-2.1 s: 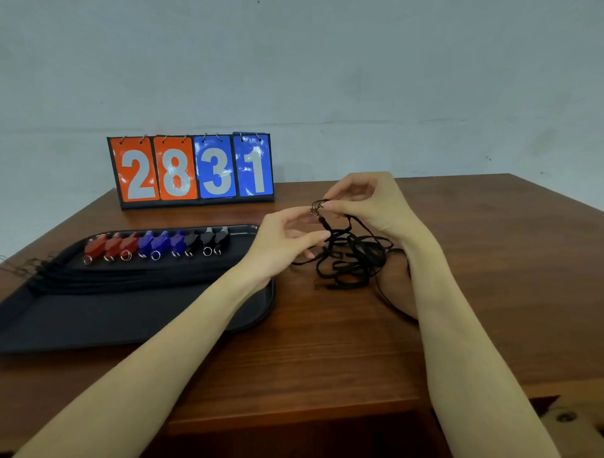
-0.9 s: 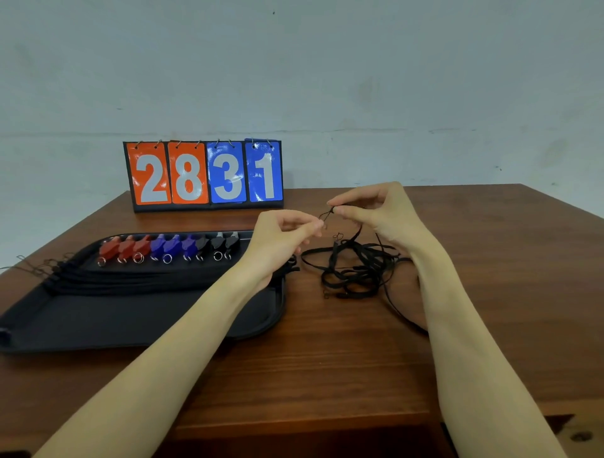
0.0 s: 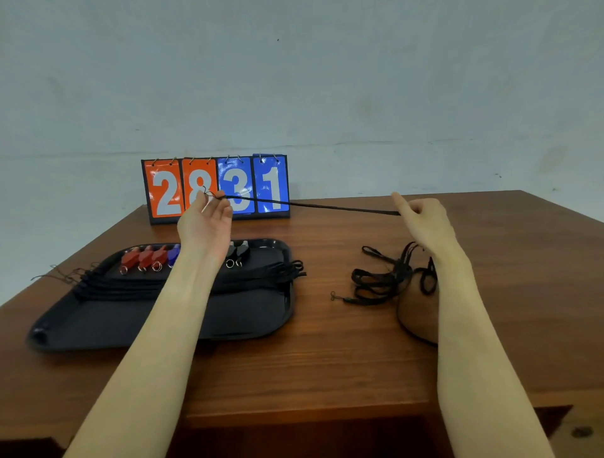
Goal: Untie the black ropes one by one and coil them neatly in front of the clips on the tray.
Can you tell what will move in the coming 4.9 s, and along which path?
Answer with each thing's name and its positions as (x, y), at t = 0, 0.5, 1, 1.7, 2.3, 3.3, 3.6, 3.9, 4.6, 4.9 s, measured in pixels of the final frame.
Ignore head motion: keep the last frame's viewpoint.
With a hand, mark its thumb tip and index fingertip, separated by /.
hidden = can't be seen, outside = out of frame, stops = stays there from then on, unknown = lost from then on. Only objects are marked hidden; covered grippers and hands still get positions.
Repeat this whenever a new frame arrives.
black lanyard rope: (363, 210) (329, 218) (341, 277) (320, 274) (318, 274) (344, 270) (306, 241) (240, 246) (177, 301) (180, 301)
left hand: (207, 192)/(213, 192) (192, 186)/(172, 193) (359, 246)/(351, 223) (318, 217)/(329, 232) (303, 215)/(316, 226) (296, 198)/(301, 198) (221, 171)/(218, 160) (111, 199)/(106, 188) (59, 286)/(54, 284) (66, 289)/(64, 284)
right hand: (393, 193)/(419, 220) (404, 199)/(422, 226) (353, 184)/(379, 213) (380, 188)/(373, 216) (395, 222)/(402, 237) (397, 179)/(396, 181) (380, 186)/(381, 190) (332, 206)/(331, 207) (279, 282)/(283, 283) (277, 284)/(281, 286)

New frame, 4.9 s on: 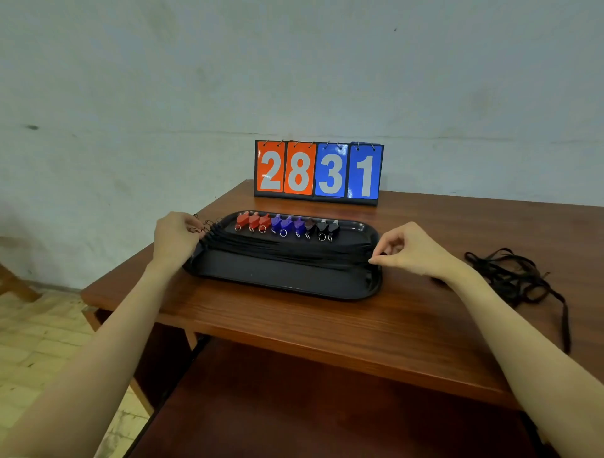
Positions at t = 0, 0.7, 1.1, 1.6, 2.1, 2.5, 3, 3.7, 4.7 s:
black lanyard rope: hidden hidden hidden (498, 281) (486, 262) (481, 265) (451, 268) (463, 254) (429, 193)
left hand: (203, 233)/(202, 230) (292, 219)/(292, 206) (425, 232)/(426, 219) (452, 282)/(453, 280) (428, 249)/(429, 252) (423, 238)/(422, 241) (425, 240)/(423, 236) (427, 215)/(432, 219) (307, 163)/(312, 164)
right hand: (369, 260)/(372, 262) (441, 196)/(435, 212) (474, 248)/(479, 249) (481, 268)/(462, 256) (484, 226)/(484, 231) (454, 248)/(455, 244) (455, 275)/(451, 271) (438, 236)/(438, 237) (500, 181)/(520, 211)

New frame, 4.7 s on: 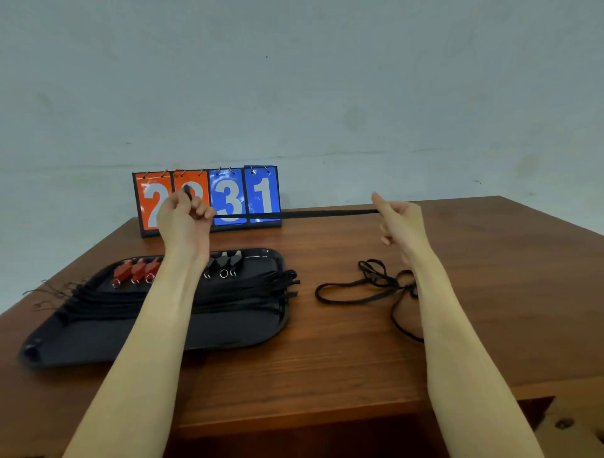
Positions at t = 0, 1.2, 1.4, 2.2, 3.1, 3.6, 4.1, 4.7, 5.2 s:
black lanyard rope: (316, 213) (179, 310) (179, 311) hidden hidden hidden hidden hidden hidden
black lanyard rope: (349, 299) (349, 299) (349, 299) (349, 299) (375, 298) (371, 296) (369, 295) (365, 284) (364, 287)
left hand: (186, 197)/(191, 199) (66, 308)/(57, 304) (70, 309)/(57, 304) (171, 264)/(162, 250) (346, 283)/(347, 278) (338, 279)/(341, 281) (336, 287)/(334, 289) (319, 225)/(322, 224) (320, 235)/(322, 234)
right hand: (374, 193)/(393, 219) (266, 294)/(271, 298) (265, 293)/(271, 296) (326, 235)/(335, 240) (384, 259)/(380, 263) unknown

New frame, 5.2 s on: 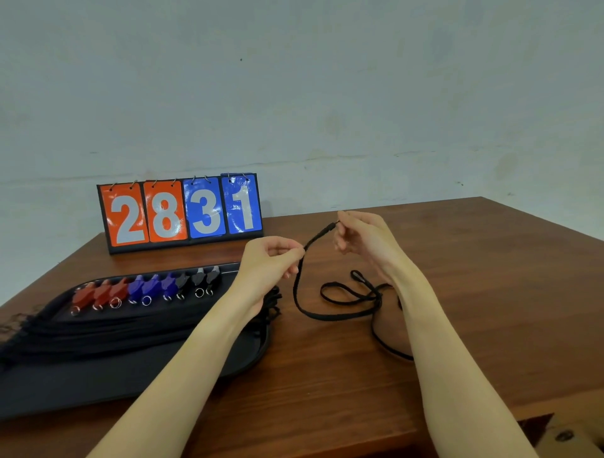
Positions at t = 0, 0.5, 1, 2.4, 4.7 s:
black lanyard rope: (349, 315) (346, 315) (315, 259) (121, 338) hidden
black lanyard rope: (387, 348) (387, 348) (387, 348) (387, 348) (404, 356)
left hand: (301, 248)/(304, 246) (313, 243)/(315, 244) (242, 208)/(252, 210) outside (356, 282)/(351, 274)
right hand: (338, 213)/(339, 235) (328, 214)/(326, 240) (300, 238)/(309, 276) (236, 313)/(234, 317) (375, 258)/(372, 256)

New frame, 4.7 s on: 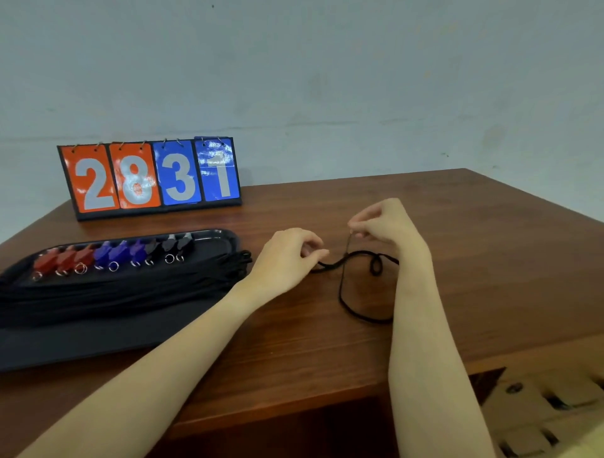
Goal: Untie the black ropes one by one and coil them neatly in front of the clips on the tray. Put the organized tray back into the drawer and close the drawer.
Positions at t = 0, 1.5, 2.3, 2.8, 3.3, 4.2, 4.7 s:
black lanyard rope: (373, 319) (235, 210) (56, 320) (66, 329) (57, 335) hidden hidden
black tray with clips and ropes: (106, 295) (106, 295) (106, 295) (106, 295) (106, 295) (108, 331) outside
left hand: (328, 248)/(324, 240) (132, 179)/(131, 178) outside outside outside outside outside
right hand: (349, 225)/(347, 223) (293, 201)/(319, 218) (233, 267)/(230, 287) (217, 286)/(223, 289) (227, 282)/(255, 289) (249, 342)/(255, 329) outside

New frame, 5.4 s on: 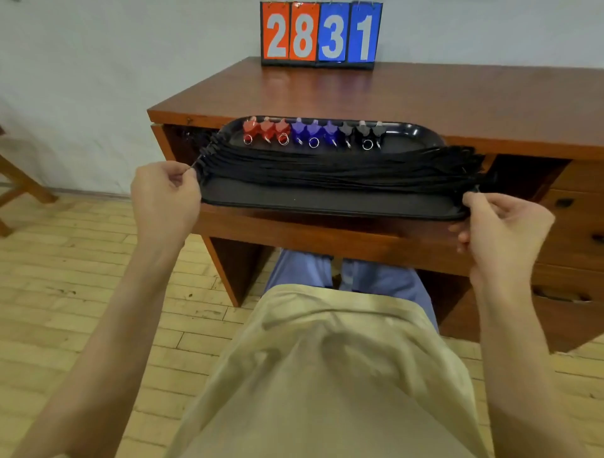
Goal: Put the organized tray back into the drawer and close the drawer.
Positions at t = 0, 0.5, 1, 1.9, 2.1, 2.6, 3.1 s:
black tray with clips and ropes: (327, 168) (331, 194) (334, 180) (333, 182) stops
wooden sliding drawer: (330, 231) (330, 231) (330, 231) (330, 231) (330, 231) (331, 233) (336, 207)
left hand: (188, 166)/(194, 163) (204, 188)/(209, 186) (228, 180)/(234, 192) (242, 186)/(238, 189) (244, 184)/(235, 189) (259, 208)/(186, 196) (266, 182)/(206, 189)
right hand: (469, 193)/(459, 199) (463, 220)/(452, 226) (444, 200)/(431, 216) (425, 209)/(436, 229) (425, 208)/(439, 229) (431, 220)/(467, 215) (427, 197)/(477, 191)

